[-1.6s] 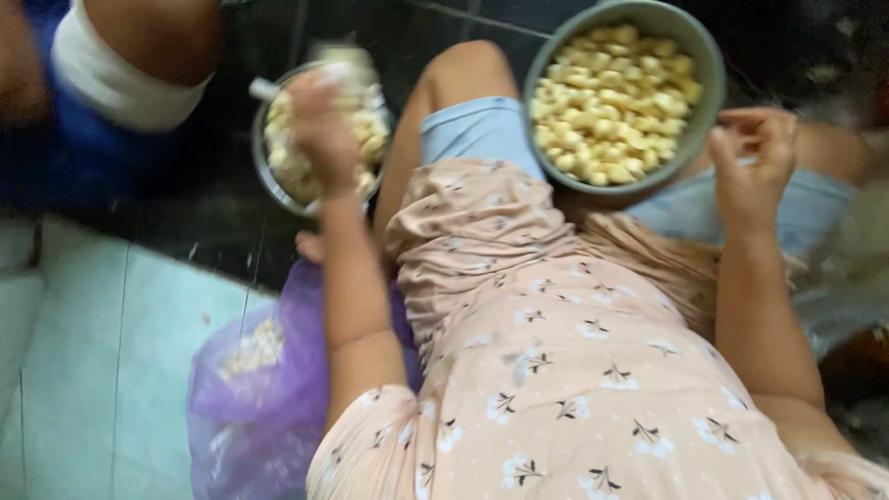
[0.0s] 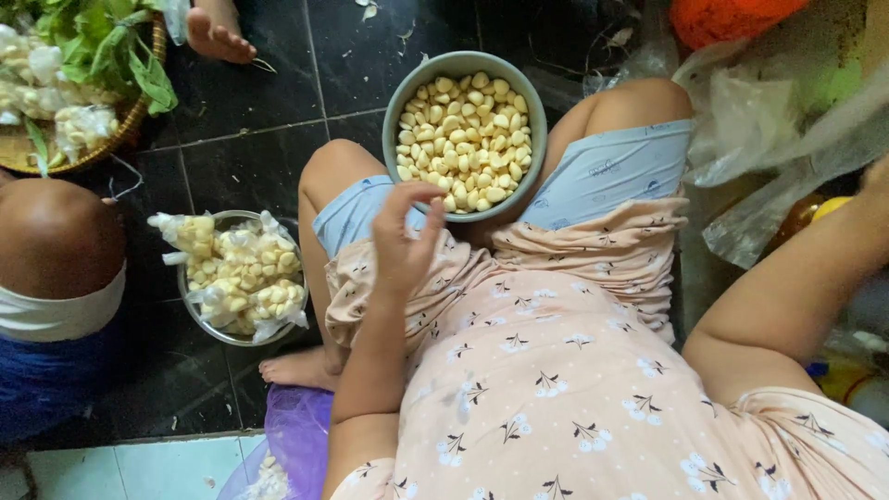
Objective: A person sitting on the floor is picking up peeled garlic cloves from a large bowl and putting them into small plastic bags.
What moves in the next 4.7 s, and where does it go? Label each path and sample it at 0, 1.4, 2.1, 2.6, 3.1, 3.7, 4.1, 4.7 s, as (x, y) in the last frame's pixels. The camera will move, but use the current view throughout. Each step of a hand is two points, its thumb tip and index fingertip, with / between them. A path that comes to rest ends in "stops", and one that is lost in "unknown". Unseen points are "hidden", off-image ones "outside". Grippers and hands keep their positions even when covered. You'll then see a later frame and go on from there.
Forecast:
small clear plastic bag: hidden (461, 134) (495, 124) (464, 158) (460, 172) (475, 143) (374, 125) (379, 134)
left hand: (441, 200)/(444, 193) (448, 172)/(454, 169) (499, 198)/(489, 179) (481, 191)/(471, 163) (446, 174)/(438, 162) (482, 182)/(473, 166) (391, 157)/(391, 138) (391, 161)/(401, 148)
right hand: (845, 55)/(832, 48) (490, 191)/(479, 157) (489, 155)/(500, 141) (474, 168)/(473, 141) (475, 185)/(474, 148) (495, 133)/(489, 131) (459, 209)/(440, 186) (435, 173)/(435, 127)

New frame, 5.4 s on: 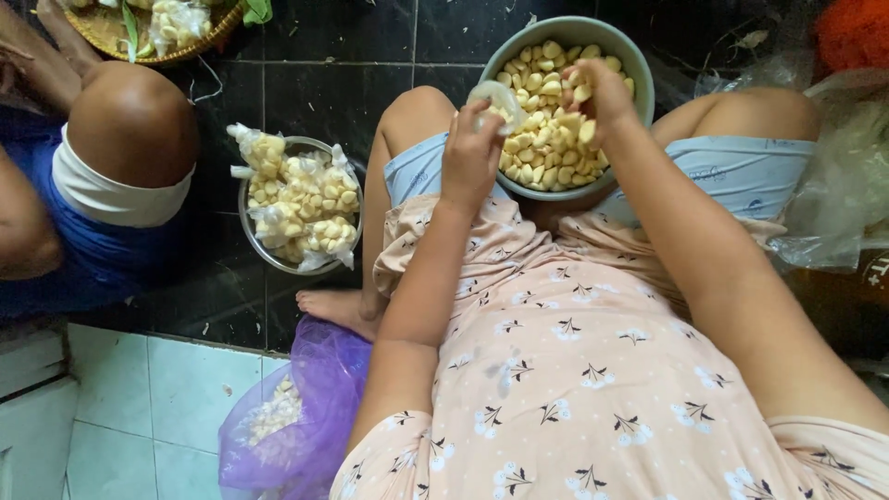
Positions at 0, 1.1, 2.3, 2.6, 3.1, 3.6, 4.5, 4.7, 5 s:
small clear plastic bag: (496, 107) (547, 135) (543, 130) (546, 128) (540, 124) (518, 109) (502, 99) stops
left hand: (498, 136)/(502, 125) (534, 156)/(542, 136) (537, 150)/(540, 147) (543, 151)/(544, 146) (538, 148)/(536, 146) (519, 136)/(519, 118) (500, 124)/(502, 116) stops
right hand: (577, 63)/(568, 75) (566, 74)/(553, 81) (573, 93)/(546, 75) (538, 120)/(550, 113) (548, 126)/(560, 110) (549, 109)/(552, 98) (500, 162)/(519, 132) (500, 168)/(519, 138) (506, 164)/(526, 139)

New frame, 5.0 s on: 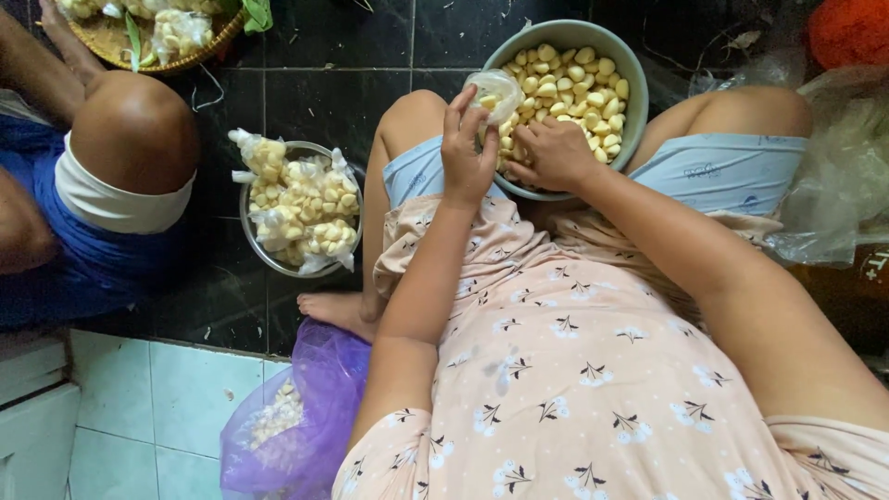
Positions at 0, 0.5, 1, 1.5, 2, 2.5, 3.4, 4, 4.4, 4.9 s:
small clear plastic bag: (493, 97) (496, 106) (533, 102) (545, 121) (542, 119) (561, 108) (555, 122) (537, 127) (563, 183) (537, 149)
handful of peeled garlic cloves: hidden (522, 145) (595, 102) (562, 76) (581, 74) (613, 66) hidden hidden hidden hidden
left hand: (490, 123)/(493, 112) (488, 121)/(499, 107) (522, 129)/(535, 105) (534, 143)/(547, 120) (531, 141)/(538, 133) (542, 137)/(554, 130) (556, 151)/(563, 147) (561, 154)/(548, 82) (560, 192)/(568, 200) (531, 172)/(523, 176)
right hand: (503, 165)/(522, 140) (522, 161)/(538, 146) (587, 69)/(578, 90) (546, 76)/(558, 90) (559, 72)/(558, 83) (583, 58)/(586, 75) (562, 68)/(550, 73) (540, 139)/(566, 134) outside/(859, 7) (544, 191)/(554, 180)

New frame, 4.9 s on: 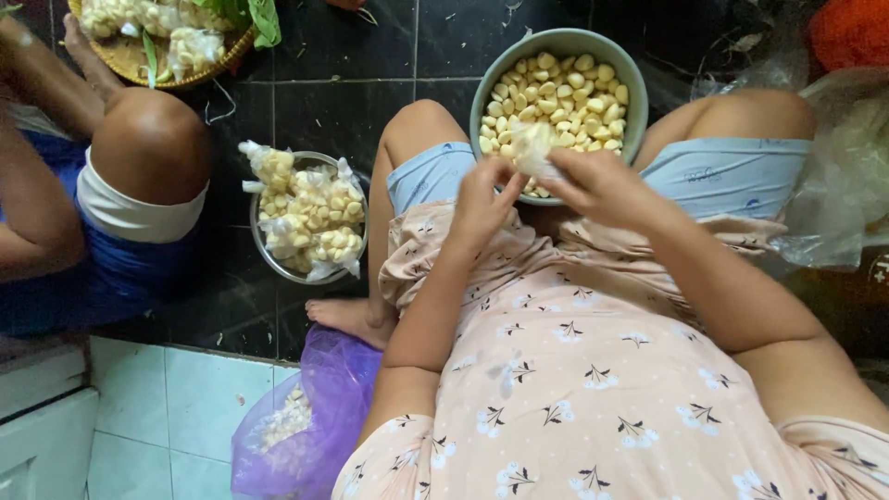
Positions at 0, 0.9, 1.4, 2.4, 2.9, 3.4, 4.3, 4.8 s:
small clear plastic bag: (533, 151) (555, 174) (553, 192) (550, 188) (547, 168) (534, 177) (309, 186) (291, 194)
left hand: (528, 174)/(520, 179) (542, 169)/(544, 170) (543, 179)/(544, 175) (541, 170)/(541, 161) (545, 166)/(541, 161) (542, 167)/(541, 165) (315, 189)/(304, 180) (447, 137)/(430, 111)
right hand: (540, 193)/(550, 182) (566, 150)/(564, 146) (544, 166)/(539, 151) (553, 169)/(563, 141) (562, 153)/(576, 135) (548, 157)/(535, 152) unknown

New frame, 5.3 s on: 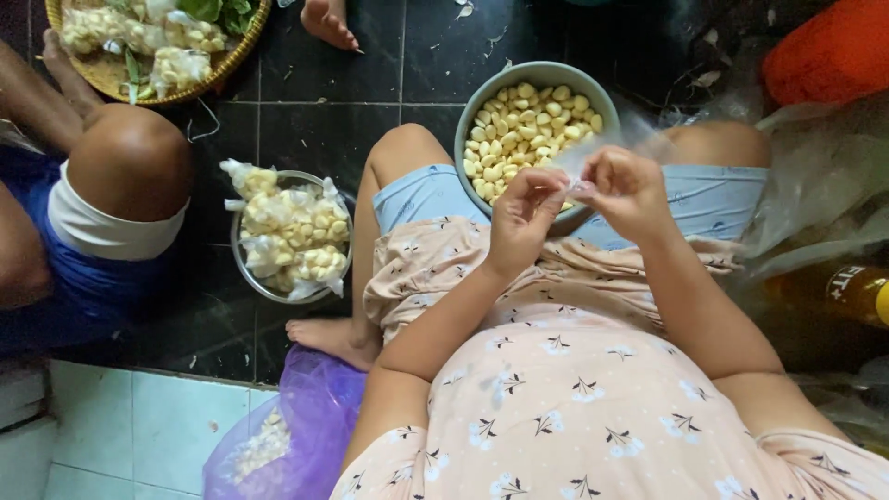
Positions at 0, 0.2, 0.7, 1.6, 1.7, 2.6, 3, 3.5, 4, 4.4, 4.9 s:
small clear plastic bag: (594, 167) (542, 157) (506, 138) (532, 164) (533, 163) (539, 178) (531, 149) (529, 148) (478, 126) (482, 127) (517, 150)
left hand: (567, 190)/(564, 186) (556, 204)/(560, 198) (560, 201)/(550, 186) (554, 199)/(548, 189) (528, 187)/(523, 170) (535, 195)/(523, 170) (520, 175)/(541, 172) (518, 173)/(529, 163) (484, 155)/(483, 153) (479, 161)/(486, 152) (508, 173)/(515, 174)
right hand: (570, 183)/(602, 196) (557, 175)/(597, 178) (557, 177)/(561, 169) (557, 160)/(557, 142) (542, 182)/(546, 141) (547, 171)/(550, 157) (520, 157)/(535, 166) (528, 143)/(527, 140) (519, 194)/(509, 171) (531, 159)/(530, 155) (571, 101)/(566, 105)

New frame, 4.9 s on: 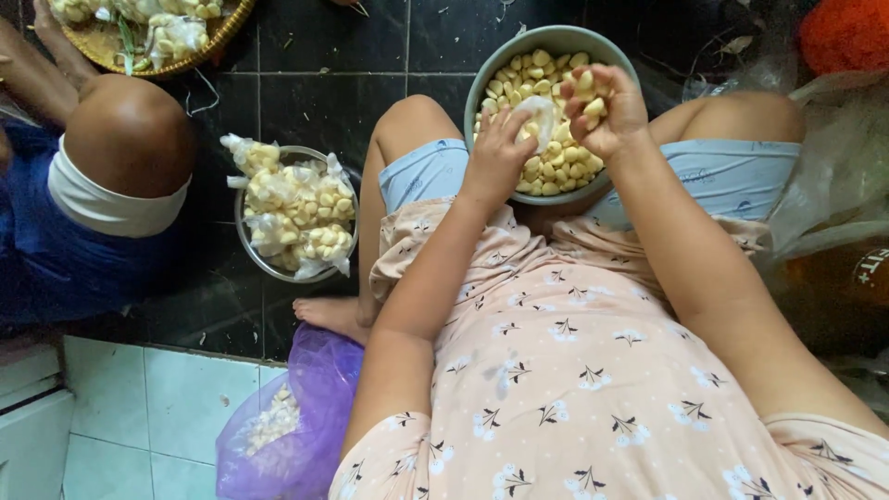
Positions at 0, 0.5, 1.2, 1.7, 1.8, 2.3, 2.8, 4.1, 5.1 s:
small clear plastic bag: (532, 122) (540, 118) (511, 99) (514, 105) (511, 102) (476, 81) (465, 82) (483, 77) (515, 95)
handful of peeled garlic cloves: (590, 97) (552, 99) hidden hidden hidden hidden hidden hidden hidden
left hand: (521, 148)/(528, 148) (540, 148)/(532, 151) (512, 127)/(516, 119) (511, 134)/(515, 133) (511, 132)/(517, 124) (489, 107)/(496, 97) (476, 108)/(483, 97) (495, 106)/(498, 92) (516, 127)/(519, 119)
right hand: (592, 68)/(587, 72) (551, 72)/(545, 73) (534, 156)/(555, 106) (524, 157)/(546, 127) (525, 163)/(545, 131) (508, 144)/(512, 121) (507, 168)/(506, 162) (511, 145)/(520, 111) (577, 65)/(559, 63)

